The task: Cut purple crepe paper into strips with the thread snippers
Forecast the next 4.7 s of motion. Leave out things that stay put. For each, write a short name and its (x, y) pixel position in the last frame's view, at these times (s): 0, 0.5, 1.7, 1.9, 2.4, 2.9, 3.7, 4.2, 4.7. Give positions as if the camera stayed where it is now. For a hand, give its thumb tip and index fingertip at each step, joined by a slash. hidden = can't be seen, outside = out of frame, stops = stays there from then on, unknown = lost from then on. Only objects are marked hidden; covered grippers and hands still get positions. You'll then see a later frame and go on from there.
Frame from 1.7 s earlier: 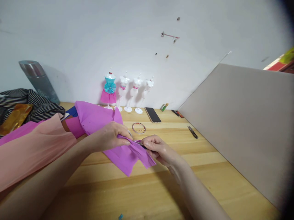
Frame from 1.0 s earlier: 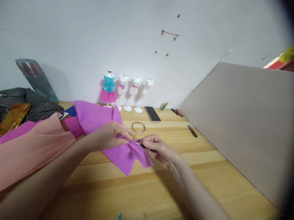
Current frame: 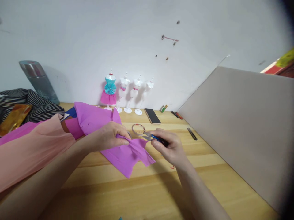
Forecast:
blue-handled thread snippers: (155, 138) (145, 142) (141, 140) (140, 140) (140, 140) (140, 140) (139, 140) stops
right hand: (150, 141)/(146, 137) (144, 145)/(140, 135) (141, 143)/(138, 133) (141, 142)/(137, 132) (142, 142)/(137, 131) (142, 142)/(137, 133) (140, 142)/(136, 133) (139, 143)/(134, 133) (139, 143)/(133, 135)

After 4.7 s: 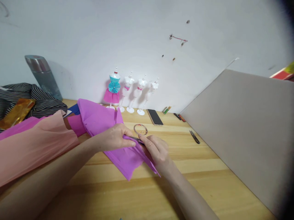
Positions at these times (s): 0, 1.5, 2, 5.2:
purple crepe paper sheet: (120, 153) (123, 159) (114, 149) (113, 144)
blue-handled thread snippers: (141, 142) (146, 141) (145, 144) (147, 140)
left hand: (137, 145)/(138, 149) (132, 146)/(130, 148) (113, 136)/(112, 139) unknown
right hand: (142, 144)/(137, 135) (138, 146)/(141, 151) (138, 149)/(143, 154) (138, 144)/(145, 150)

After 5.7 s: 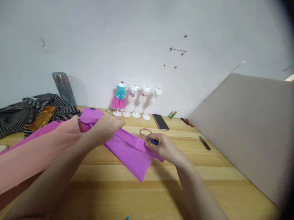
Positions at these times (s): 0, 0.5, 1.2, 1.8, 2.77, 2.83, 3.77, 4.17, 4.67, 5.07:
left hand: (116, 126)/(117, 131) (117, 125)/(122, 129) (122, 129)/(119, 132) (125, 132)/(121, 136) (101, 115)/(101, 118) (102, 117)/(101, 119) unknown
right hand: (145, 144)/(152, 148) (148, 140)/(153, 145) (150, 140)/(155, 145) (147, 140)/(145, 141) (142, 138)/(147, 144) (142, 138)/(147, 144) (144, 138)/(148, 143) (145, 135)/(146, 140) stops

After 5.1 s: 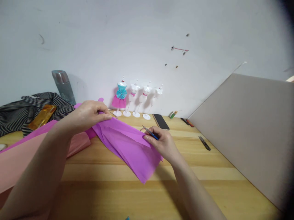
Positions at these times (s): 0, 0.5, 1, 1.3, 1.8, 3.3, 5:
purple crepe paper sheet: (120, 137) (120, 137) (120, 139) (121, 139) (122, 140) (123, 142) (123, 142)
left hand: (111, 116)/(107, 121) (111, 115)/(104, 121) (110, 119)/(107, 124) (113, 123)/(104, 124) (115, 125)/(111, 122) (126, 127)/(121, 129) (112, 120)/(115, 126)

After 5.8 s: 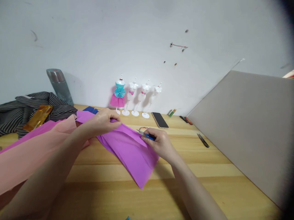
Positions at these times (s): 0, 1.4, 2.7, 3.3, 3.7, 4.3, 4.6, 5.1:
purple crepe paper sheet: (122, 142) (124, 146) (123, 146) (124, 150) (124, 148) (126, 149) (126, 151) (125, 148)
blue-handled thread snippers: (148, 136) (149, 137) (146, 138) (142, 141) (154, 137) (158, 138) stops
left hand: (119, 123)/(115, 128) (126, 131)/(125, 134) (126, 129)/(127, 131) (131, 136)/(129, 135) (130, 136)/(128, 137) (126, 136)/(127, 136) (126, 135)/(127, 136) (125, 132)/(123, 133)
right hand: (143, 136)/(149, 142) (141, 139)/(147, 143) (139, 140)/(146, 143) (141, 141)/(144, 143) (145, 139)/(151, 140) (154, 140)/(150, 135) (154, 142)/(150, 138) (150, 143)/(149, 137)

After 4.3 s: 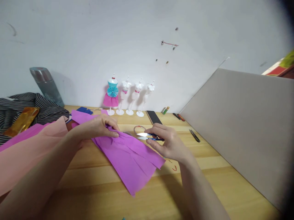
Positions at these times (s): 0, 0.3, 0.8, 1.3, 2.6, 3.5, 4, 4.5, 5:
blue-handled thread snippers: (151, 137) (149, 138) (151, 137) (153, 138) (155, 135) (160, 141) (158, 149) (157, 135) (151, 138)
left hand: (119, 136)/(120, 136) (119, 136)/(120, 136) (118, 132)/(116, 133) (116, 130)/(114, 132) (115, 133)/(114, 134) (115, 131)/(113, 132) (112, 131)/(110, 132) (112, 132)/(110, 134) (111, 130)/(110, 131)
right hand: (147, 139)/(143, 134) (146, 141)/(143, 137) (143, 142)/(142, 136) (144, 142)/(152, 146) (145, 136)/(151, 144) (144, 144)/(142, 144) (143, 152)/(143, 156) (152, 136)/(149, 139) (149, 140)/(144, 133)

